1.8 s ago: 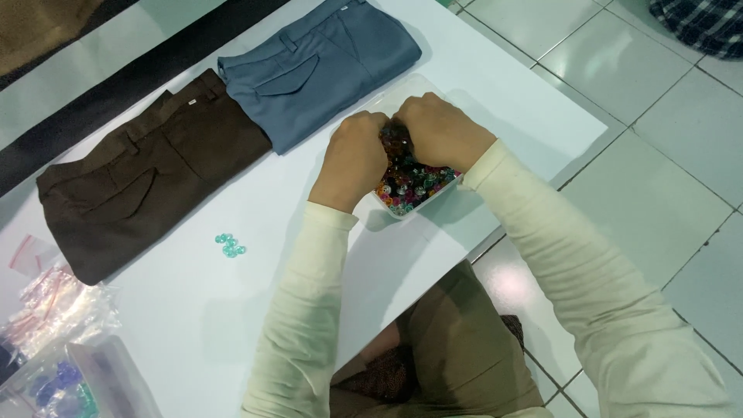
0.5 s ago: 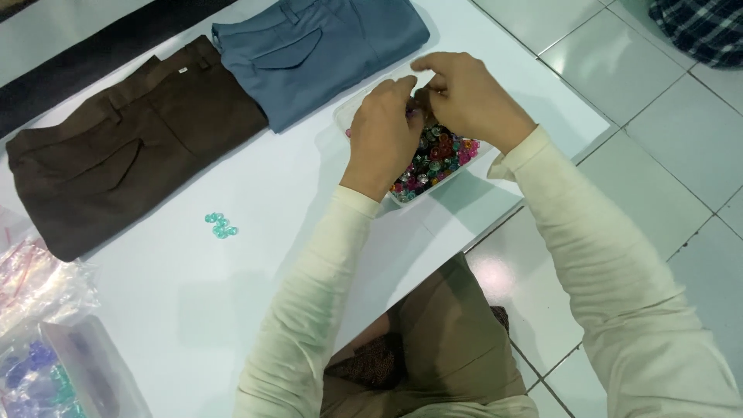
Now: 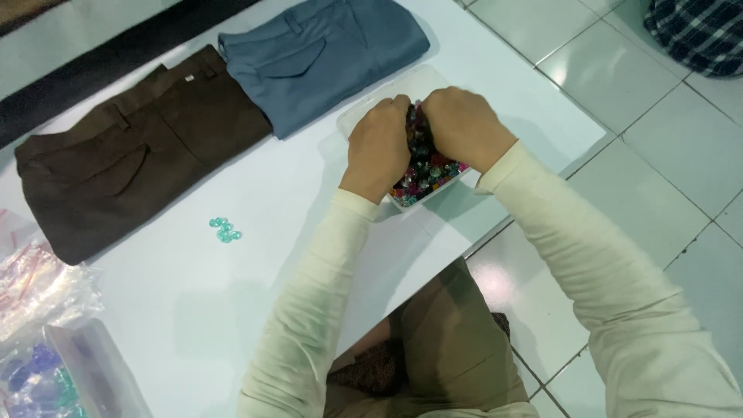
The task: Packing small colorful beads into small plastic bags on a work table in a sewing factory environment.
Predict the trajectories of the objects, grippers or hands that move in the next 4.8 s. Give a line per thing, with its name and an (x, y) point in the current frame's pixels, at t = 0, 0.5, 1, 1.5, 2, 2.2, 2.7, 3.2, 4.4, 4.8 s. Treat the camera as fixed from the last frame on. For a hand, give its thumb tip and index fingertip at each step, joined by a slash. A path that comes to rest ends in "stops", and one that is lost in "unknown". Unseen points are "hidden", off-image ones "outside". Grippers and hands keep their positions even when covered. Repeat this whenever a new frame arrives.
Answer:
single teal bead: hidden hidden (412, 113) (335, 176) (262, 237) (233, 261) (223, 253) (219, 254) hidden hidden
single teal bead: hidden hidden (428, 107) (345, 169) (258, 234) (223, 260) (220, 249) (221, 249) hidden hidden
left hand: (395, 131)/(400, 117) (400, 128)/(404, 119) (405, 118)/(414, 106) (399, 117)/(394, 96) (270, 243)/(268, 233) (228, 271)/(228, 262) (227, 263)/(216, 248) (212, 268)/(211, 262) (211, 259)/(205, 240) (209, 253)/(198, 229)
right hand: (442, 124)/(434, 121) (436, 123)/(429, 117) (429, 117)/(424, 104) (431, 120)/(418, 105) (271, 240)/(249, 236) (237, 259)/(224, 258) (234, 251)/(228, 248) (239, 244)/(231, 238) (233, 234)/(218, 227) (229, 232)/(210, 226)

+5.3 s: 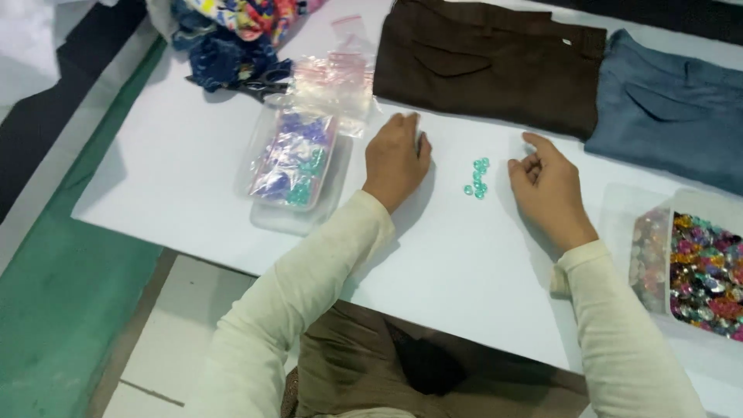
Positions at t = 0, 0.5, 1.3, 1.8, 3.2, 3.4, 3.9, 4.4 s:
small clear zip bag: hidden (357, 105) (492, 124) (498, 122) (514, 120) (520, 125) (517, 147) (516, 122)
left hand: (422, 137)/(415, 118) (365, 135)/(365, 131) (466, 112)/(479, 124) (487, 103)/(496, 116) (515, 141)/(505, 149) (502, 142)/(494, 147) (506, 134)/(504, 136) (513, 145)/(527, 134)
right hand: (517, 164)/(525, 140) (518, 174)/(527, 145) (501, 157)/(514, 130) (502, 147)/(506, 135) (513, 148)/(512, 149) (535, 140)/(535, 140) (510, 152)/(523, 132) (509, 151)/(524, 128)

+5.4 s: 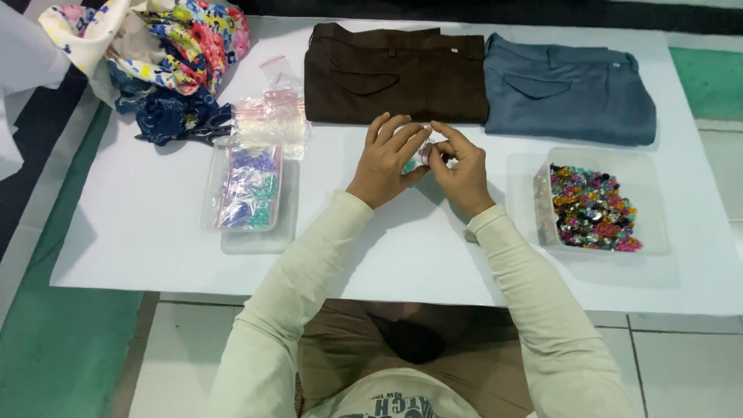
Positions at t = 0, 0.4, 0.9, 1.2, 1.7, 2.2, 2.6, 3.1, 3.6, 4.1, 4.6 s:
small clear zip bag: (424, 146) (392, 137) (388, 138) (394, 142) (394, 145) (377, 128) (377, 120) (403, 139) (380, 126) (391, 134) (377, 125)
left hand: (426, 167)/(430, 135) (406, 149)/(395, 118) (402, 147)/(392, 116) (405, 154)/(395, 122) (407, 155)/(394, 123) (391, 137)/(376, 111) (391, 130)/(379, 110) (415, 152)/(404, 122) (397, 132)/(381, 106) (406, 144)/(393, 110) (390, 116)/(380, 103)
right hand: (433, 151)/(430, 126) (428, 154)/(419, 142) (415, 167)/(400, 165) (420, 155)/(411, 149) (400, 135)/(392, 119) (412, 155)/(393, 145) (410, 167)/(397, 164) (412, 128)/(405, 117) (406, 155)/(405, 147) (408, 151)/(403, 145) (425, 140)/(423, 131)

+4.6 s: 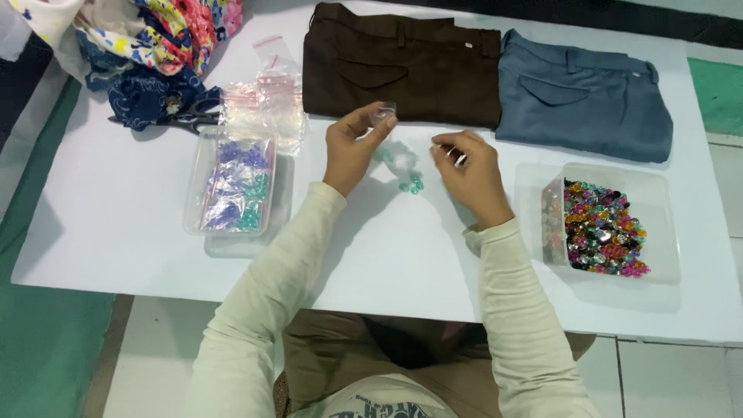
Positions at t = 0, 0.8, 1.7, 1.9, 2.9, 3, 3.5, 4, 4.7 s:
small clear zip bag: (382, 130) (401, 146) (389, 138) (393, 140) (425, 174) (422, 170) (421, 179) (429, 181) (421, 153)
bunch of teal beads: (412, 183) (412, 183) (374, 150) (379, 152) (426, 190) (423, 187) (420, 192) (434, 196) (430, 156)
left hand: (398, 122)/(387, 105) (419, 156)/(409, 123) (410, 145)/(396, 114) (414, 148)/(401, 115) (429, 160)/(423, 154) (414, 151)/(410, 152) (411, 161)/(408, 161) (418, 155)/(413, 166) (399, 151)/(397, 148)
right hand: (434, 151)/(433, 141) (429, 157)/(425, 144) (406, 192)/(401, 188) (417, 178)/(413, 169) (431, 152)/(426, 155) (427, 156)/(428, 130) (427, 156)/(421, 151) (427, 147)/(421, 151) (443, 154)/(439, 143)

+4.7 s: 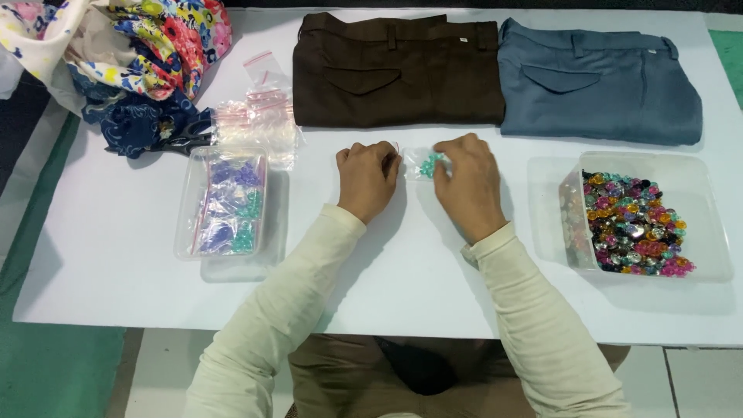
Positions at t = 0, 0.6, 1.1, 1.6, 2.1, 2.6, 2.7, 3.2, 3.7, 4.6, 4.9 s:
small clear zip bag: (419, 164) (408, 161) (409, 163) (408, 162) (409, 160) (412, 164) (410, 162) (412, 171) (409, 195) (404, 187) (420, 167)
bunch of teal beads: (431, 166) (421, 164) (420, 167) (416, 163) (417, 164) (422, 169) (418, 167) (429, 181) (404, 206) (398, 200) (406, 168)
left hand: (396, 163)/(394, 160) (386, 162)/(385, 153) (387, 164)/(386, 154) (386, 162)/(386, 153) (387, 161)/(386, 152) (391, 164)/(394, 156) (392, 164)/(394, 156) (394, 166)/(397, 157) (411, 178)/(418, 175) (410, 159)/(414, 156) (405, 175)/(408, 145)
right hand: (442, 163)/(437, 152) (415, 172)/(419, 154) (420, 171)/(416, 167) (430, 177)/(417, 164) (428, 180)/(420, 151) (422, 178)/(424, 176) (421, 180)/(416, 179) (421, 179)/(415, 177) (424, 186)/(426, 182) (428, 173)/(426, 179) (441, 162)/(439, 171)

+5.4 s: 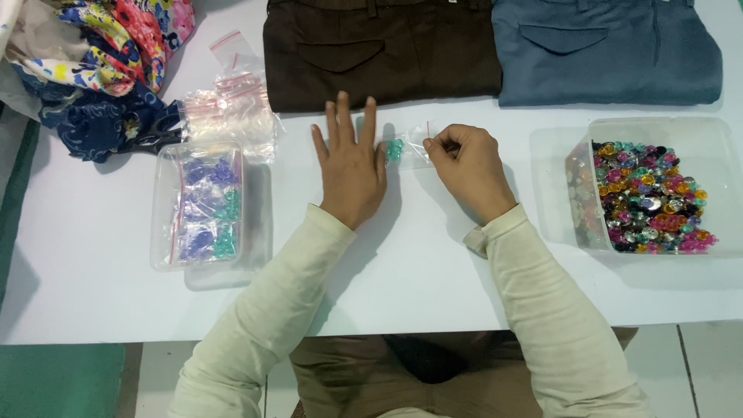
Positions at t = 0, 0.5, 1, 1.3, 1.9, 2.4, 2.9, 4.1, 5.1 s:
small clear zip bag: (409, 147) (409, 147) (412, 153) (409, 158) (399, 170) (397, 172) (398, 181) (408, 189) (390, 170)
bunch of teal beads: (394, 150) (396, 149) (400, 153) (398, 163) (394, 181) (390, 183) (391, 192) (404, 203) (391, 188)
left hand: (380, 143)/(372, 102) (383, 154)/(385, 147) (398, 145)/(403, 137) (416, 174)/(418, 123) (409, 138)/(416, 138) (399, 138)/(406, 141) (404, 159)/(411, 152) (402, 163)/(403, 161) (370, 148)/(368, 154)
right hand: (433, 141)/(431, 152) (429, 143)/(430, 155) (430, 144)/(430, 156) (425, 151)/(422, 158) (416, 145)/(415, 151) (424, 158)/(423, 165) (419, 161)/(418, 164) (423, 162)/(419, 162) (395, 179)/(393, 157)

